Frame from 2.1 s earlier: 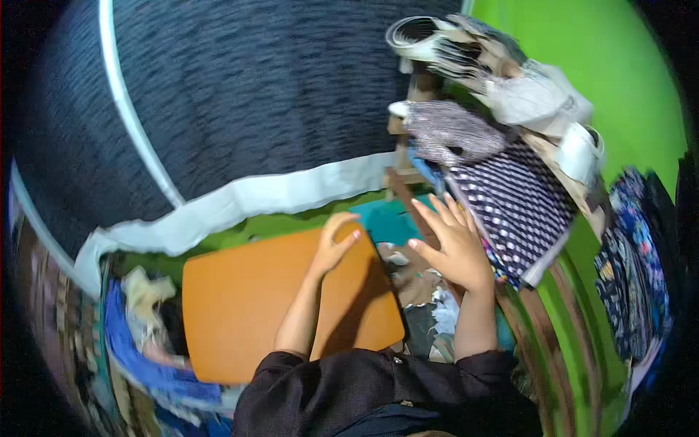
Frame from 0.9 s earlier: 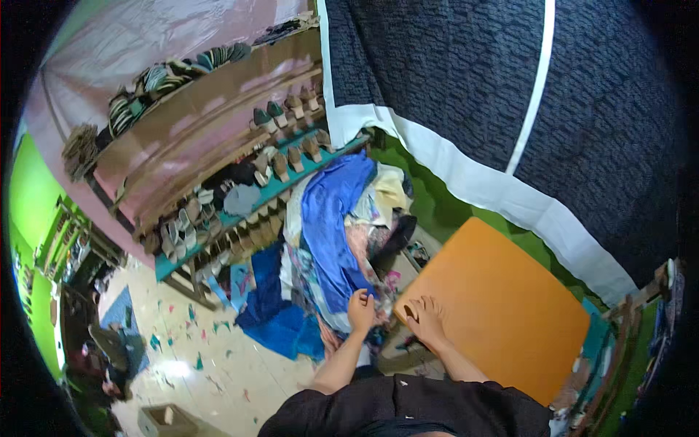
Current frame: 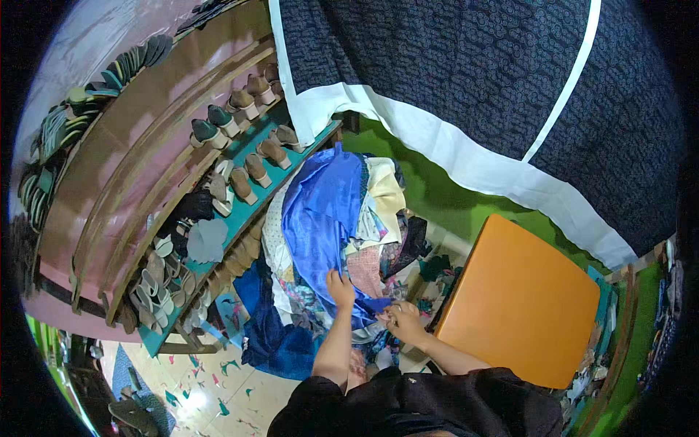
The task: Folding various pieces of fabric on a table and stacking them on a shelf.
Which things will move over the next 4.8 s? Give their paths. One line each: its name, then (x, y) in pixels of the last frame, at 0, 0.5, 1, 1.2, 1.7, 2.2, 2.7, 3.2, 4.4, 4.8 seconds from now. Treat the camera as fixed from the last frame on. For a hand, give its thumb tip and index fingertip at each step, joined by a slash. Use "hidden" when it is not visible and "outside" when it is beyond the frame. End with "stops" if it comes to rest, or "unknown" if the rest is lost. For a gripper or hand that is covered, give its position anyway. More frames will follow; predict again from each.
blue satin fabric: (321, 221) (352, 271) (453, 382) (475, 403) (522, 421) (531, 424) (527, 423) (542, 404) (581, 329) (534, 334)
left hand: (343, 275)/(337, 269) (415, 344)/(414, 341) (434, 378)/(444, 369) (460, 401)/(461, 394) (514, 425)/(521, 402) (515, 400)/(538, 392) (516, 393)/(527, 382) (537, 341)/(543, 326) (621, 189)/(624, 173) (517, 283)/(521, 273)
right hand: (390, 325)/(387, 310) (396, 322)/(391, 313) (479, 397)/(481, 382) (522, 394)/(521, 383) (560, 431)/(564, 422) (576, 432)/(584, 423) (577, 434)/(587, 421) (608, 413)/(607, 410) (647, 331)/(656, 317) (570, 353)/(580, 338)

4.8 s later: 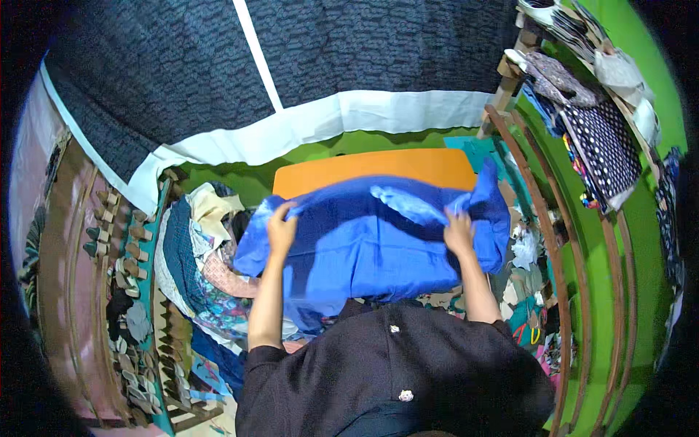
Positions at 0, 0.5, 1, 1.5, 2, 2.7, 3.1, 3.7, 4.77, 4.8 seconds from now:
blue satin fabric: (369, 243) (388, 265) (370, 264) (382, 193) (379, 216) (394, 222) (390, 225) (378, 222) (372, 223) (371, 224)
left hand: (294, 215)/(294, 205) (366, 247)/(366, 238) (318, 254)/(331, 269) (281, 157)/(287, 149) (358, 192)/(351, 183) (342, 244)/(334, 245) (316, 233)/(311, 233) (355, 235)/(349, 218) (343, 255)/(326, 234) (344, 259)/(326, 234)
right hand: (448, 231)/(450, 209) (385, 244)/(379, 235) (409, 226)/(389, 239) (407, 52)/(381, 44) (405, 207)/(397, 152) (468, 219)/(468, 207) (487, 184)/(477, 184) (377, 244)/(365, 232) (373, 271)/(364, 271) (372, 271)/(362, 269)

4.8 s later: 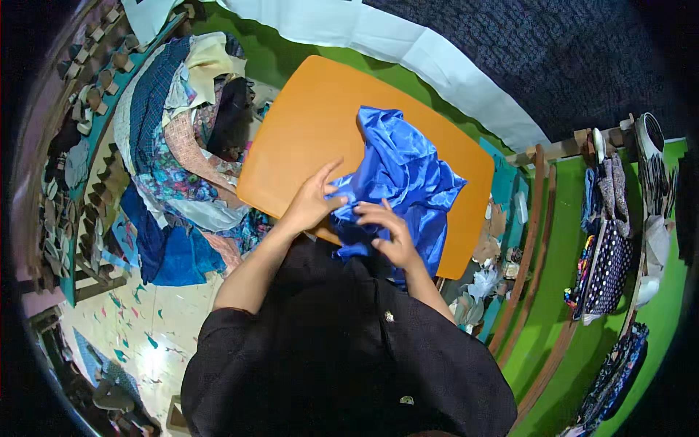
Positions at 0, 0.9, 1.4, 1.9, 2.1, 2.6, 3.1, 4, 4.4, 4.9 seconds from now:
blue satin fabric: (400, 184) (343, 209) (337, 246) (366, 321) (379, 344) (427, 331) (408, 288) (421, 163) (498, 99) (387, 179)
left hand: (345, 201)/(339, 160) (237, 174)/(238, 133) (208, 213)/(215, 168) (226, 228)/(248, 203) (246, 215)/(273, 198) (328, 107)/(349, 84) (309, 50)/(322, 54) (384, 29)/(391, 42) outside (299, 200)/(304, 193)
right hand: (373, 237)/(362, 228) (462, 188)/(467, 184) (472, 252)/(477, 241) (491, 344)/(492, 330) (479, 374)/(497, 355) (544, 349)/(547, 338) (551, 303)/(548, 292) (538, 154)/(532, 157) (611, 147)/(613, 139) (428, 254)/(430, 242)

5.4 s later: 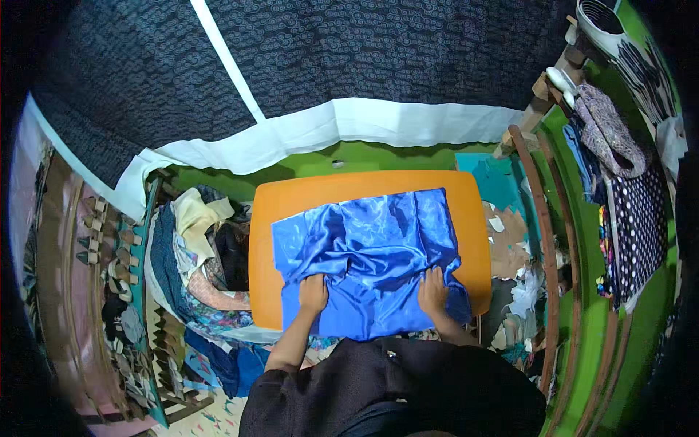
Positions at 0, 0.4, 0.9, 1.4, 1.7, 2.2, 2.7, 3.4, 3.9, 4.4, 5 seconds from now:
blue satin fabric: (369, 265) (371, 245) (371, 234) (366, 225) (371, 246) (374, 258) (373, 266) (375, 279) (375, 260) (373, 261) (371, 252)
left hand: (323, 284)/(323, 277) (329, 217)/(328, 208) (322, 190)/(321, 186) (256, 146)/(258, 138) (236, 257)/(234, 248) (278, 313)/(286, 309) (292, 336)/(285, 328) (254, 273)/(250, 266) (291, 325)/(284, 319) (282, 302)/(264, 293) (304, 253)/(293, 253)
right hand: (422, 282)/(429, 271) (418, 222)/(425, 209) (419, 196)/(426, 181) (473, 148)/(466, 143) (523, 215)/(512, 203) (463, 297)/(457, 295) (465, 318)/(469, 308) (505, 238)/(499, 231) (475, 308)/(472, 301) (462, 290)/(476, 280) (437, 260)/(455, 253)

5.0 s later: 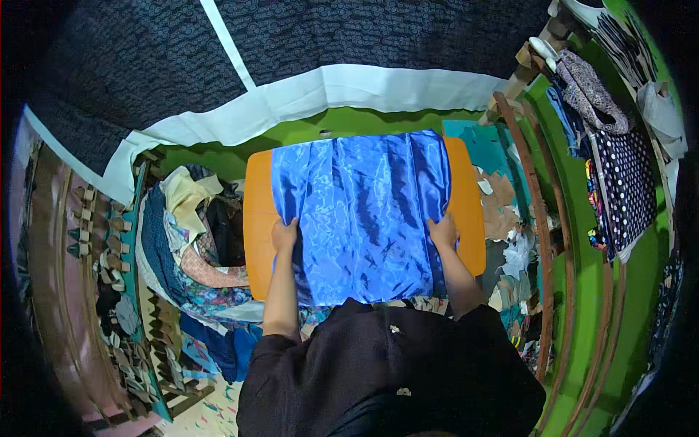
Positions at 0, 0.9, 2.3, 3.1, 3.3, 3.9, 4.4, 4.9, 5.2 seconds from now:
blue satin fabric: (363, 216) (363, 222) (372, 193) (374, 234) (375, 234) (386, 228) (404, 227) (407, 226) (394, 225)
left hand: (296, 221)/(285, 222) (277, 237)/(280, 237) (278, 240)/(282, 238) (285, 282)/(284, 287) (288, 242)/(280, 236) (384, 192)/(384, 169) (387, 202)/(366, 196) (385, 196)/(376, 192) (357, 176)/(352, 178)
right hand: (429, 222)/(446, 215) (448, 225)/(445, 225) (467, 233)/(461, 229) (467, 255)/(476, 246) (462, 256)/(485, 257) (448, 263)/(464, 257) (453, 249)/(472, 256) (427, 258)/(428, 257) (443, 250)/(443, 244)

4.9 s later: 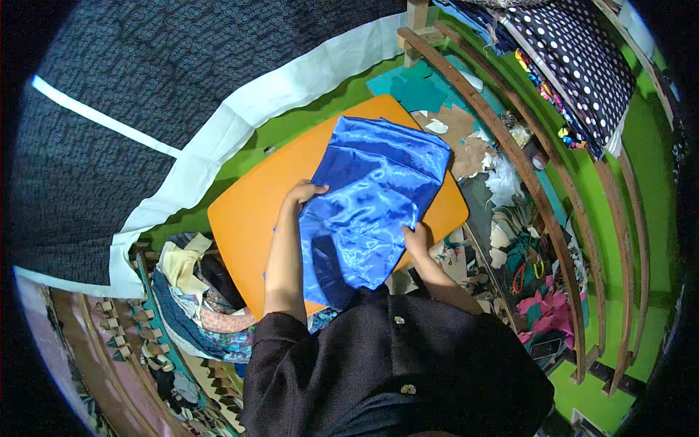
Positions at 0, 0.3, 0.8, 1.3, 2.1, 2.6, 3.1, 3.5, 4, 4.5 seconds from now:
blue satin fabric: (366, 205) (345, 214) (322, 195) (305, 150) (351, 250) (348, 223) (357, 224) (360, 230) (379, 228) (518, 216)
left hand: (329, 189)/(323, 187) (290, 187)/(289, 189) (242, 147)/(243, 156) (255, 208)/(257, 201) (302, 289)/(289, 278) (293, 218)/(275, 210) (339, 209)/(337, 197) (363, 224)/(349, 200) (375, 229)/(377, 219) (492, 227)/(496, 209)
right hand: (400, 226)/(402, 225) (405, 216)/(404, 210) (384, 130)/(379, 127) (388, 174)/(384, 166) (422, 249)/(433, 227) (393, 207)/(418, 181) (410, 221)/(409, 221) (412, 222)/(429, 218) (408, 220)/(411, 214) (552, 221)/(555, 210)

